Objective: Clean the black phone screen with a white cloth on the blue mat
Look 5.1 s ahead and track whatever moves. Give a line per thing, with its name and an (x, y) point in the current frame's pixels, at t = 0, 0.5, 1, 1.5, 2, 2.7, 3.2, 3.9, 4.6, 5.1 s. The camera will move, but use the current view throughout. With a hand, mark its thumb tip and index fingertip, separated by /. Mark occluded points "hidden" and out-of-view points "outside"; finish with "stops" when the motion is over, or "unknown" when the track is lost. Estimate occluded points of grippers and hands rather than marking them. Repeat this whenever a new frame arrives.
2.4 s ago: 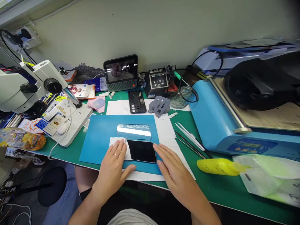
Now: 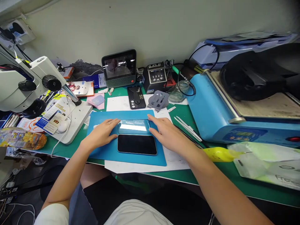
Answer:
clear glass screen protector: (135, 127) (134, 127) (134, 125) (135, 126) (139, 149) (139, 145) stops
left hand: (115, 134)/(120, 121) (115, 134)/(124, 117) (118, 132)/(123, 116) (118, 135)/(123, 117) (130, 164)/(131, 143) (124, 151)/(127, 133) (123, 152)/(125, 135) stops
right hand: (150, 126)/(146, 115) (145, 131)/(139, 114) (140, 130)/(137, 119) (141, 133)/(139, 116) (154, 143)/(145, 144) (157, 140)/(149, 129) (151, 155)/(146, 134) (153, 154)/(146, 136) stops

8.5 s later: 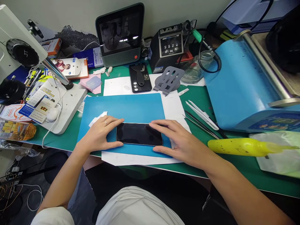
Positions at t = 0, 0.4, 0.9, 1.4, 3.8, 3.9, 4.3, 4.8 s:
white cloth: (98, 117) (98, 117) (98, 117) (98, 117) (98, 117) (98, 117) (99, 117) (118, 123)
right hand: (153, 146)/(146, 124) (149, 148)/(143, 131) (131, 157)/(126, 135) (153, 157)/(144, 136) (168, 140)/(159, 121) (167, 141)/(159, 123) (166, 144)/(157, 125) (164, 144)/(157, 127)

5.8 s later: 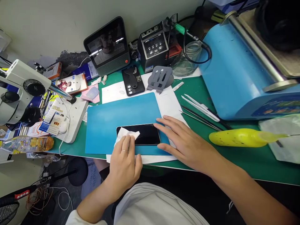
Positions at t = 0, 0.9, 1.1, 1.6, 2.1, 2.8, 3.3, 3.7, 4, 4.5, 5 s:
white cloth: (127, 134) (145, 130) (146, 124) (124, 135) (147, 136) (125, 130) (121, 140) (139, 131) (150, 126) (127, 132) (119, 136)
left hand: (138, 150)/(136, 133) (160, 149)/(157, 132) (161, 142)/(158, 126) (131, 155)/(134, 137) (161, 160)/(160, 141) (132, 147)/(132, 131) (129, 160)/(130, 141) (149, 152)/(149, 134) (166, 146)/(161, 129) (139, 147)/(136, 135) (118, 140)/(121, 140)
right hand: (157, 145)/(153, 125) (157, 142)/(158, 117) (159, 141)/(158, 117) (156, 145)/(159, 116) (161, 143)/(155, 121) (163, 140)/(156, 120) (163, 139)/(156, 119) (163, 139)/(157, 118) (164, 142)/(158, 121) (163, 144)/(155, 123) (159, 144)/(153, 122)

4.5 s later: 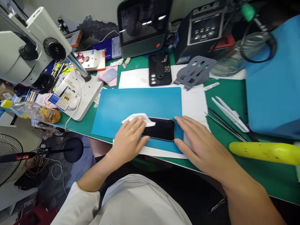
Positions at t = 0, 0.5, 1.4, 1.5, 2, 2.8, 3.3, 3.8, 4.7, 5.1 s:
white cloth: (138, 119) (130, 122) (121, 106) stops
clear glass screen protector: (155, 128) (155, 128) (155, 128) (155, 128) (155, 128) (155, 128) (155, 128) (155, 128) (135, 125) (142, 125)
left hand: (150, 136)/(148, 124) (129, 125)/(132, 126) (135, 135)/(135, 111) (134, 133)/(135, 111) (134, 132)/(133, 106) (130, 131)/(129, 104) (135, 133)/(129, 105) (135, 132)/(130, 105) (131, 131)/(133, 111) (131, 131)/(134, 113)
right hand: (175, 139)/(175, 116) (171, 138)/(172, 115) (171, 137)/(172, 114) (171, 136)/(170, 116) (159, 128)/(158, 116) (124, 125)/(131, 119) (118, 138)/(129, 116) (119, 137)/(128, 115) (127, 124)/(132, 116) (133, 113)/(133, 111)

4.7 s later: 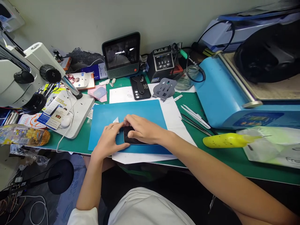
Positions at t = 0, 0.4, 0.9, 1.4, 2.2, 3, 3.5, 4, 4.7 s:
white cloth: (116, 121) (116, 121) (116, 121) (116, 121) (116, 121) (114, 125) (132, 133) (114, 128) (132, 134)
clear glass screen protector: (132, 136) (137, 135) (143, 134) (143, 134) (143, 134) (141, 113) stops
left hand: (128, 143)/(127, 123) (128, 142)/(128, 125) (128, 141)/(128, 125) (128, 141)/(126, 126) (131, 143)/(128, 127) (112, 124)/(113, 126) (125, 138)/(130, 137) (104, 126)/(108, 125) (138, 149)/(138, 127)
right hand: (127, 135)/(128, 128) (131, 124)/(127, 123) (165, 124)/(142, 116) (165, 137)/(160, 122) (161, 142)/(157, 124) (167, 138)/(162, 127) (168, 137)/(161, 127) (167, 138)/(160, 127) (166, 138)/(162, 122)

